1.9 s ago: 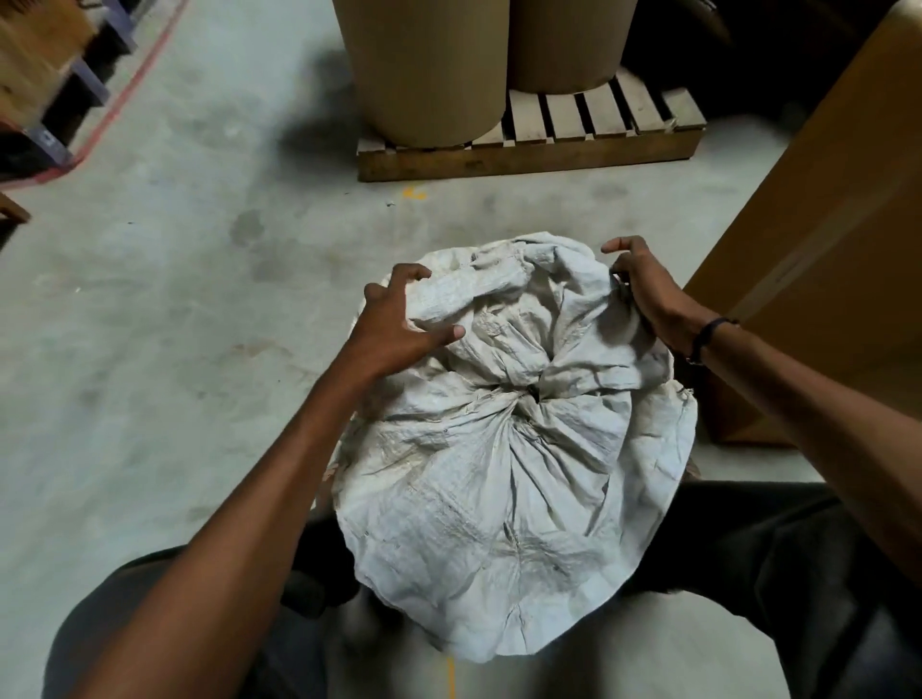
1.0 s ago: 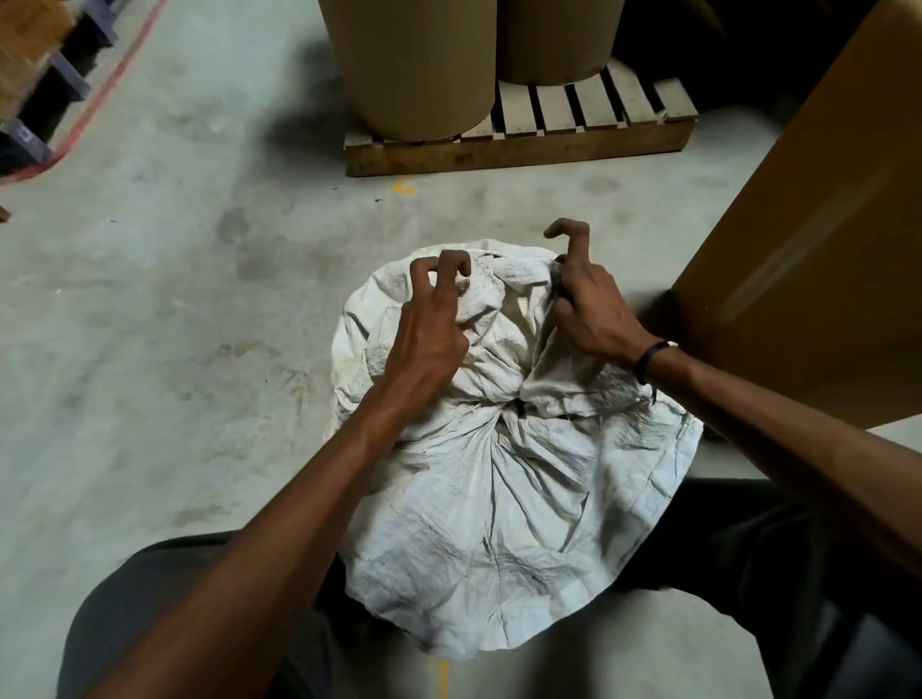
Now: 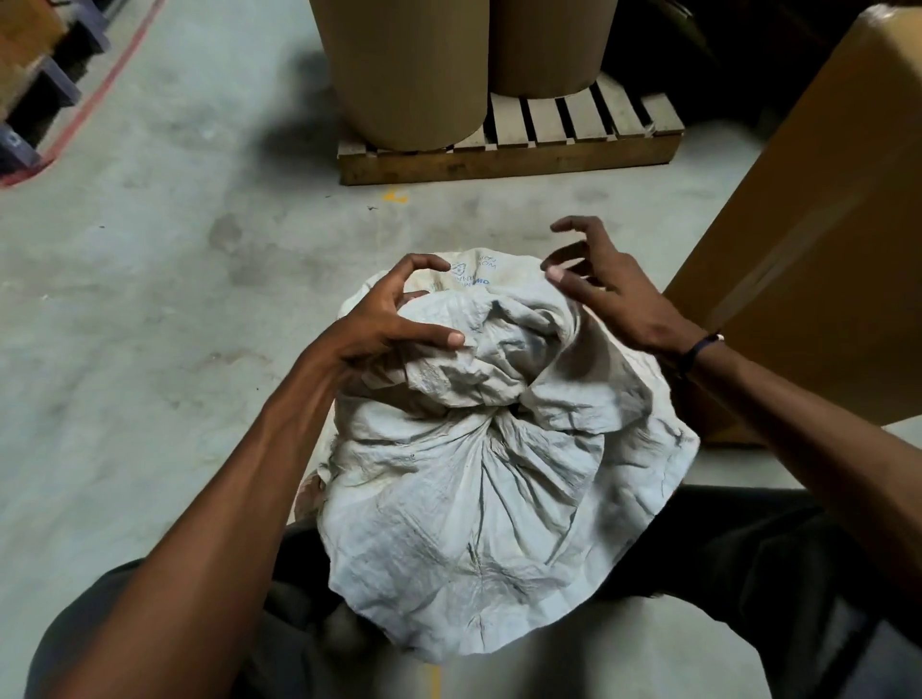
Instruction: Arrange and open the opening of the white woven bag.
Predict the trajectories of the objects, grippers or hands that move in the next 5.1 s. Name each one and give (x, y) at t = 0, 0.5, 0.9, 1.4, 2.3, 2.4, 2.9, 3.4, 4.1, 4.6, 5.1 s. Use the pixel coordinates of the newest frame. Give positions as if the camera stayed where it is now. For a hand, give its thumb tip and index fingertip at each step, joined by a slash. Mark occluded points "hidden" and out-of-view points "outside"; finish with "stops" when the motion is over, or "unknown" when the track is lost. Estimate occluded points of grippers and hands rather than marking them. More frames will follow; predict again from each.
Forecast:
left hand: (457, 346)/(450, 276) (457, 272)/(430, 246) (479, 318)/(412, 248) (433, 236)/(438, 241) (361, 213)/(435, 272) (345, 203)/(424, 255) (412, 204)/(425, 247) (367, 224)/(430, 272) (356, 204)/(408, 266) (429, 280)/(374, 288) (425, 270)/(384, 281)
right hand: (544, 271)/(552, 235) (475, 316)/(514, 270) (550, 223)/(490, 282) (476, 303)/(508, 232) (580, 215)/(571, 267) (580, 212)/(595, 229) (468, 243)/(502, 208) (486, 213)/(498, 232) (434, 247)/(457, 219) (438, 231)/(467, 214) (463, 224)/(492, 210)

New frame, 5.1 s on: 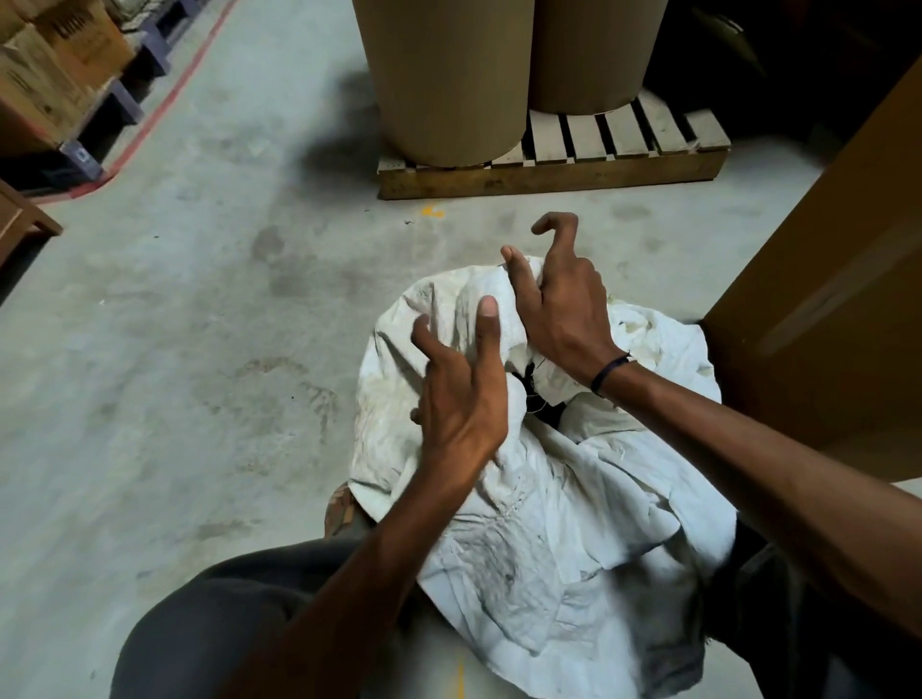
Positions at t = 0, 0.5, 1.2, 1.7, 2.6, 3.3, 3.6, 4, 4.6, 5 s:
white woven bag: (547, 468) (549, 461) (545, 447) (546, 449) (547, 471) (540, 460) (533, 446) (507, 438) (535, 452) (537, 473)
left hand: (483, 296)/(433, 301) (359, 235)/(461, 283) (390, 218)/(386, 254) (378, 308)/(388, 351) (380, 312)/(373, 347) (543, 411)/(502, 399) (510, 389)/(471, 385) (541, 345)/(537, 287) (532, 290)/(526, 288) (486, 379)/(472, 402)
right hand: (515, 246)/(544, 232) (519, 235)/(526, 235) (468, 263)/(478, 252) (425, 283)/(446, 257) (602, 247)/(615, 238) (652, 397)/(718, 403) (653, 325)/(666, 333) (636, 297)/(566, 326) (613, 321)/(639, 306) (652, 386)/(703, 378)

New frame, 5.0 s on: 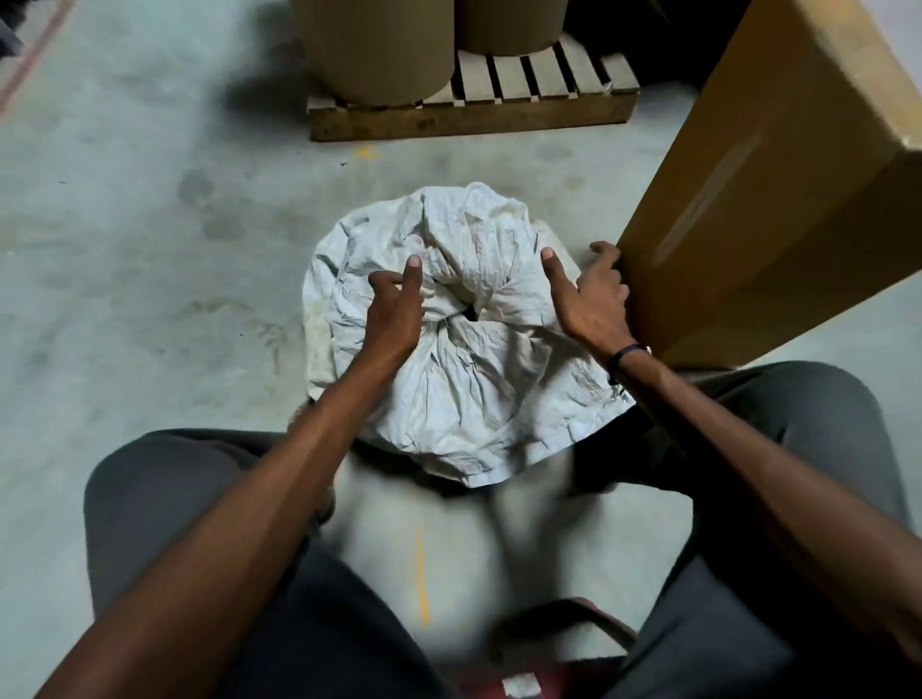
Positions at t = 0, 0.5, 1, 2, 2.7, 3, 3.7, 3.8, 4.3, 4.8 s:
white woven bag: (464, 334) (440, 344) (431, 331) (431, 313) (429, 314) (441, 308) (443, 327) (441, 326) (450, 306) (449, 328)
left hand: (416, 252)/(408, 284) (362, 412)/(378, 445) (354, 406)/(399, 399) (311, 370)/(327, 396) (302, 350)/(345, 317) (314, 371)/(361, 344) (375, 322)/(328, 339) (391, 321)/(330, 331) (309, 261)/(349, 276) (301, 270)/(307, 303)
right hand: (546, 252)/(588, 253) (505, 329)/(570, 296) (512, 337)/(573, 298) (479, 315)/(538, 290) (529, 300)/(559, 289) (545, 277)/(532, 280) (539, 317)/(596, 281) (510, 322)/(573, 279) (570, 242)/(570, 274) (569, 245)/(619, 251)

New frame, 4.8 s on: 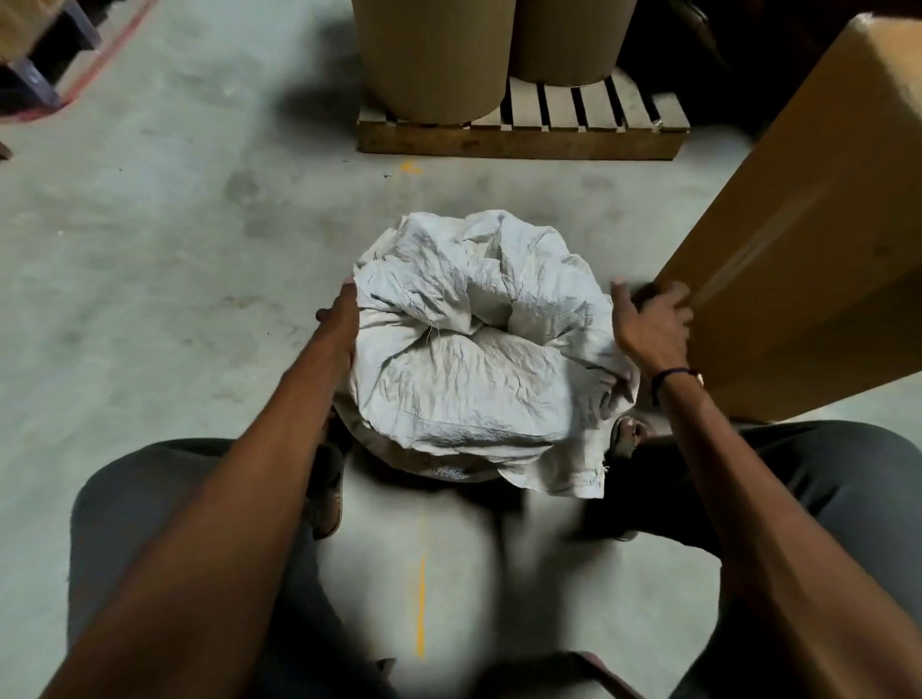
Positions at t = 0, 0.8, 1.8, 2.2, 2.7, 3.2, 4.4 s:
white woven bag: (483, 350) (477, 351) (474, 338) (469, 330) (487, 324) (479, 326) (478, 325)
left hand: (342, 276)/(341, 309) (447, 381)/(460, 404) (338, 301)/(359, 295) (408, 354)/(346, 293) (386, 331)/(379, 284) (453, 411)/(430, 319) (485, 366)/(463, 363)
right hand: (619, 280)/(669, 290) (514, 323)/(477, 281) (592, 273)/(574, 254) (524, 346)/(495, 250) (522, 355)/(529, 235) (559, 369)/(540, 242) (569, 368)/(536, 243)

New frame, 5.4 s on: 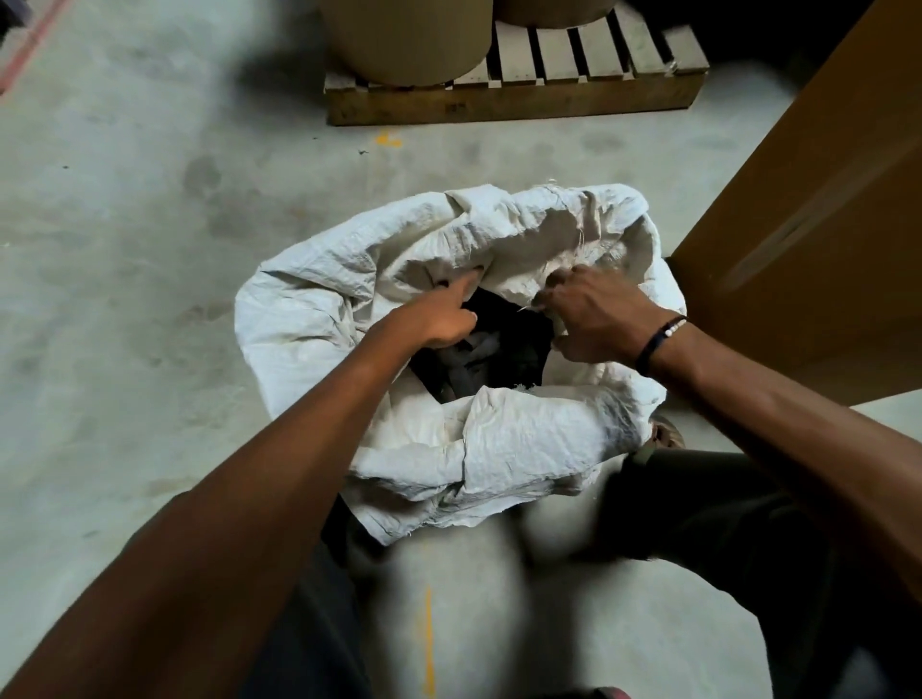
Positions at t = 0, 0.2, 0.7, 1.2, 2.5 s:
white woven bag: (461, 353) (460, 344) (455, 358) (448, 349) (458, 400)
left hand: (469, 321)/(474, 271) (465, 293)/(461, 238) (507, 379)/(486, 382) (519, 427)/(489, 459) (410, 427)/(410, 407)
right hand: (548, 332)/(536, 307) (595, 382)/(602, 382) (531, 323)/(525, 281) (528, 316)/(536, 268) (538, 390)/(534, 360)

